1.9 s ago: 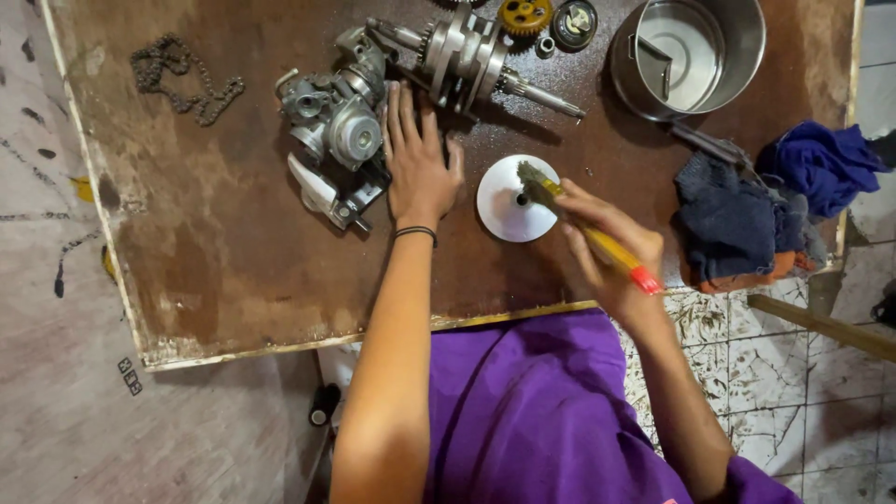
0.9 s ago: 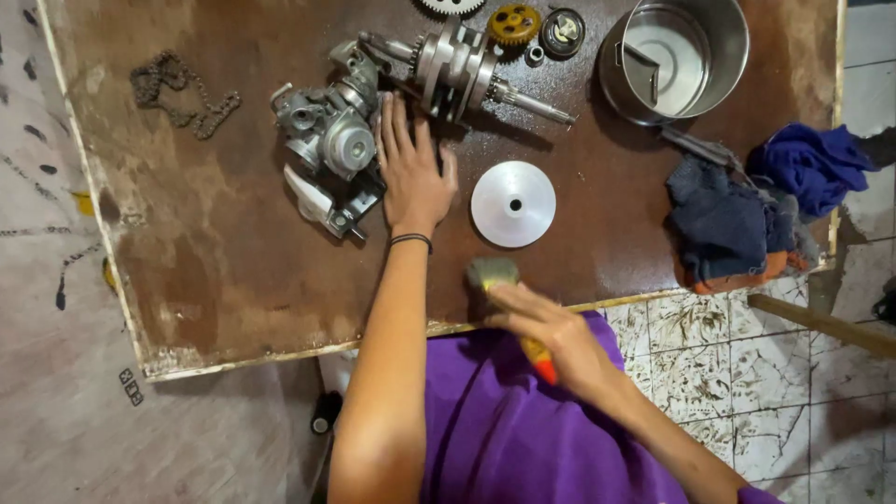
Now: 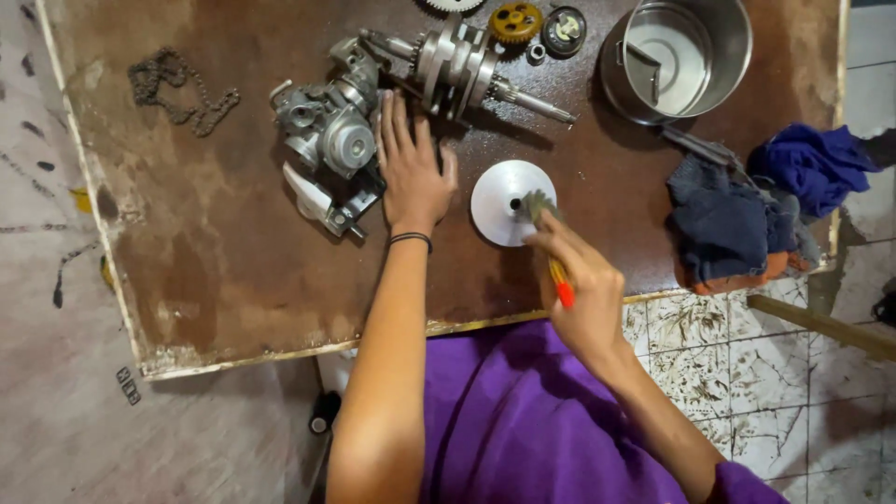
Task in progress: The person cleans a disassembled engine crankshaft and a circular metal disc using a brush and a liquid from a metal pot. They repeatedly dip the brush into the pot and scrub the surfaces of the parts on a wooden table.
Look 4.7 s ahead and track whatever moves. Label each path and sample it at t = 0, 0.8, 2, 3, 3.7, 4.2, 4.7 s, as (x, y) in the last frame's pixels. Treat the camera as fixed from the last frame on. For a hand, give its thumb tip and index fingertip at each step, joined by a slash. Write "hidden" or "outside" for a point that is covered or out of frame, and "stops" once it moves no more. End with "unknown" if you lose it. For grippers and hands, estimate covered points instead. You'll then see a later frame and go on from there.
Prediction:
yellow paintbrush with red tip: (552, 252) (542, 234) (622, 160) (630, 168) (548, 140) (538, 147) (559, 171)
right hand: (537, 273)/(516, 242) (530, 247)/(518, 217) (606, 158)/(609, 155) (612, 165)/(619, 160) (535, 143)/(543, 134) (520, 153)/(533, 140) (547, 169)/(547, 169)

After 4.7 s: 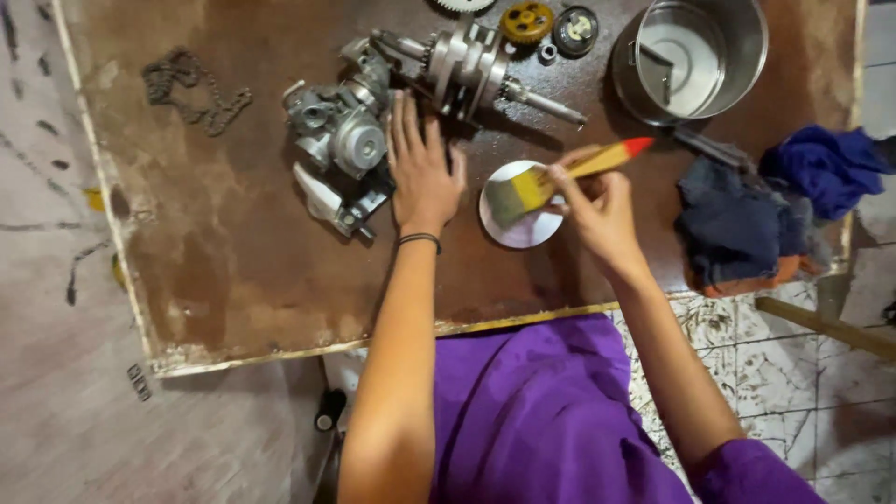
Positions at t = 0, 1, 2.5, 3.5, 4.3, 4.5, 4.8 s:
yellow paintbrush with red tip: (567, 174) (593, 177) (599, 174) (587, 177) (577, 188) stops
right hand: (555, 172)/(556, 171) (591, 169)/(589, 168) (591, 166)/(587, 166) (575, 169)/(575, 168) (568, 183)/(570, 180) (562, 179)/(560, 180) (560, 178)/(557, 180)

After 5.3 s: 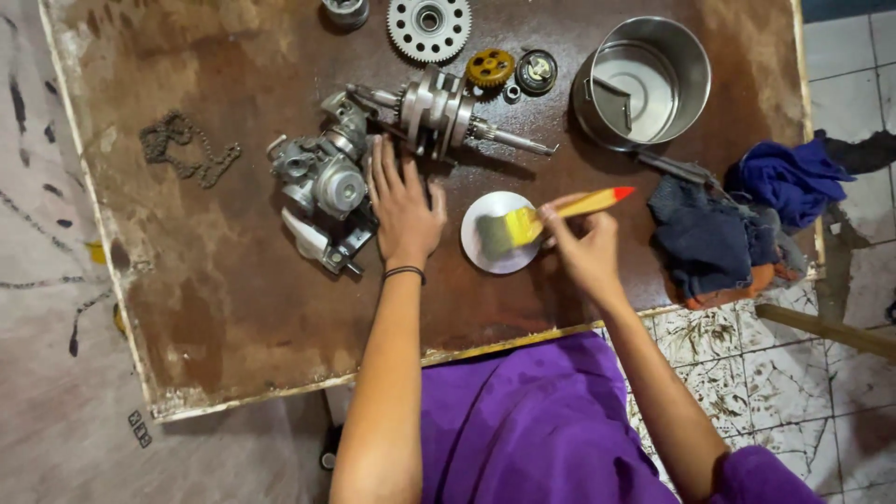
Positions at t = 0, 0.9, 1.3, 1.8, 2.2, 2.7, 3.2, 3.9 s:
yellow paintbrush with red tip: (554, 216) (585, 221) (584, 219) (585, 208) (573, 226) (574, 220) (573, 219) (562, 229)
right hand: (547, 211)/(546, 210) (583, 218)/(580, 215) (580, 216)/(579, 217) (580, 201)/(579, 203) (563, 224)/(567, 224) (569, 213)/(567, 222) (569, 218)/(567, 216) (557, 226)/(556, 226)

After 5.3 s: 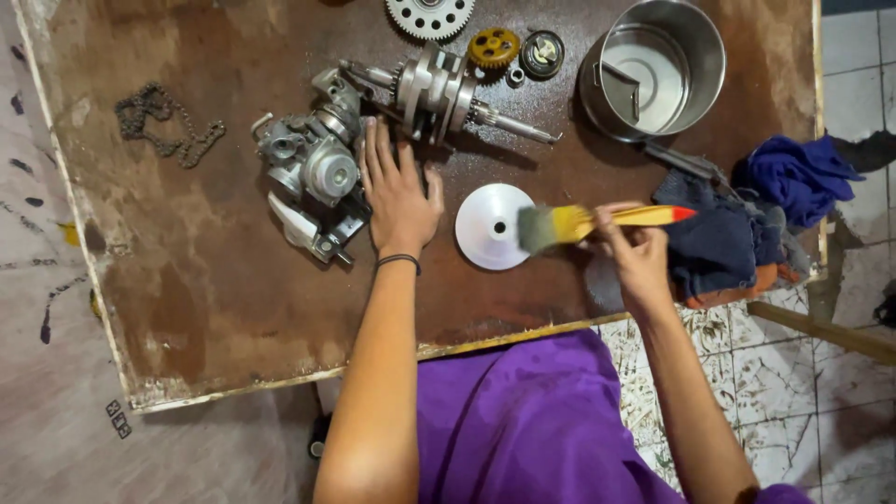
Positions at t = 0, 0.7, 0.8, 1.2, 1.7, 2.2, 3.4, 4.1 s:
yellow paintbrush with red tip: (603, 220) (568, 232) (582, 215) (596, 196) (586, 203) (568, 209) (573, 176) (519, 225)
right hand: (600, 214)/(595, 216) (567, 232)/(560, 229) (586, 210)/(579, 209) (598, 188)/(590, 193) (592, 196)/(582, 196) (573, 207)/(565, 202) (565, 169)/(559, 174) (516, 221)/(514, 216)

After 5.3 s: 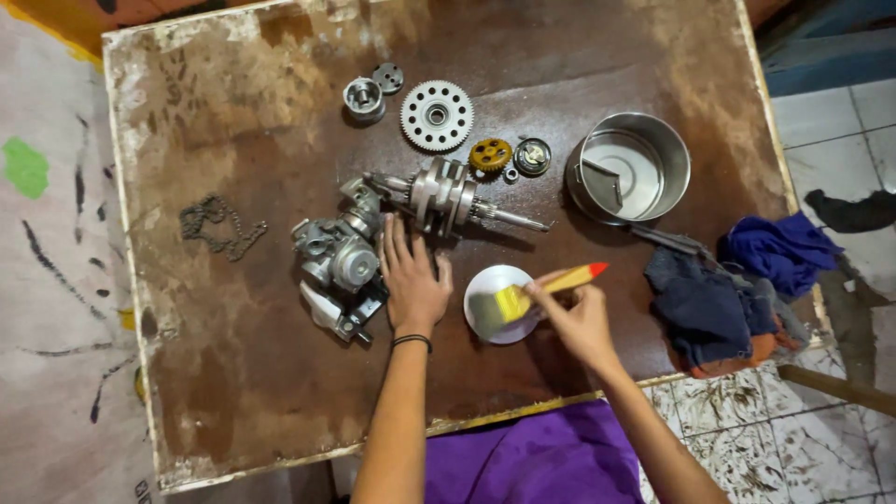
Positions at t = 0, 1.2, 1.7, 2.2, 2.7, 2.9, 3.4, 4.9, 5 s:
yellow paintbrush with red tip: (536, 294) (539, 286) (537, 295) (580, 301) (560, 341) (555, 371) (535, 407) (559, 373) (555, 399)
left hand: (437, 254)/(413, 230) (439, 257)/(417, 236) (441, 256)/(419, 237) (443, 256)/(425, 240) (506, 358)/(468, 308) (505, 351)/(468, 294) (509, 362)/(470, 308) (514, 369)/(473, 314) (506, 372)/(474, 313)
right hand: (535, 289)/(534, 288) (535, 285)/(534, 283) (530, 292)/(532, 289) (574, 295)/(572, 298) (556, 349)/(546, 321) (554, 378)/(542, 356) (529, 414)/(518, 398) (568, 407)/(535, 373) (562, 423)/(535, 395)

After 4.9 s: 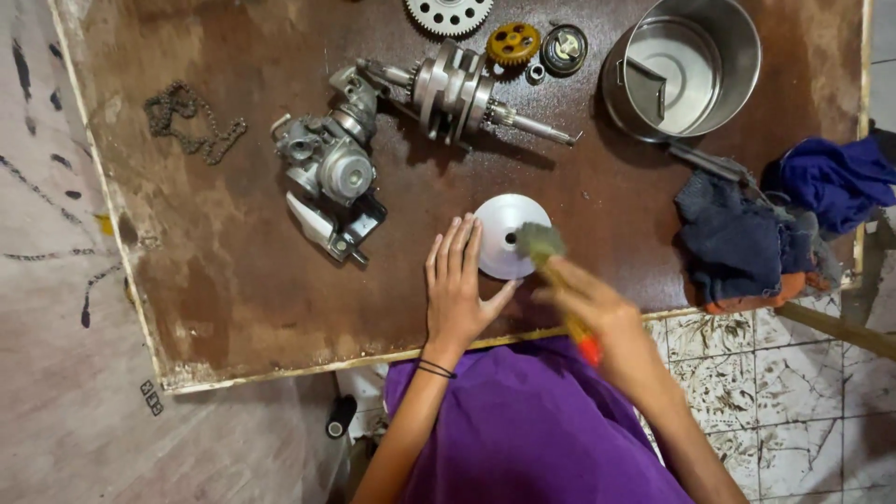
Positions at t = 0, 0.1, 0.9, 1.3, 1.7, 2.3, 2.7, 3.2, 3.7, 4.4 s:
yellow paintbrush with red tip: (563, 291) (554, 317) (592, 278) (576, 283) (589, 290) (608, 270) (795, 118) (741, 175) (511, 287) (543, 256)
right hand: (567, 326)/(536, 290) (558, 342)/(533, 313) (587, 301)/(568, 269) (572, 303)/(551, 283) (577, 304)/(562, 296) (596, 284)/(580, 271) (769, 114)/(759, 85) (730, 161)/(722, 155) (508, 307)/(495, 275) (515, 267)/(511, 229)

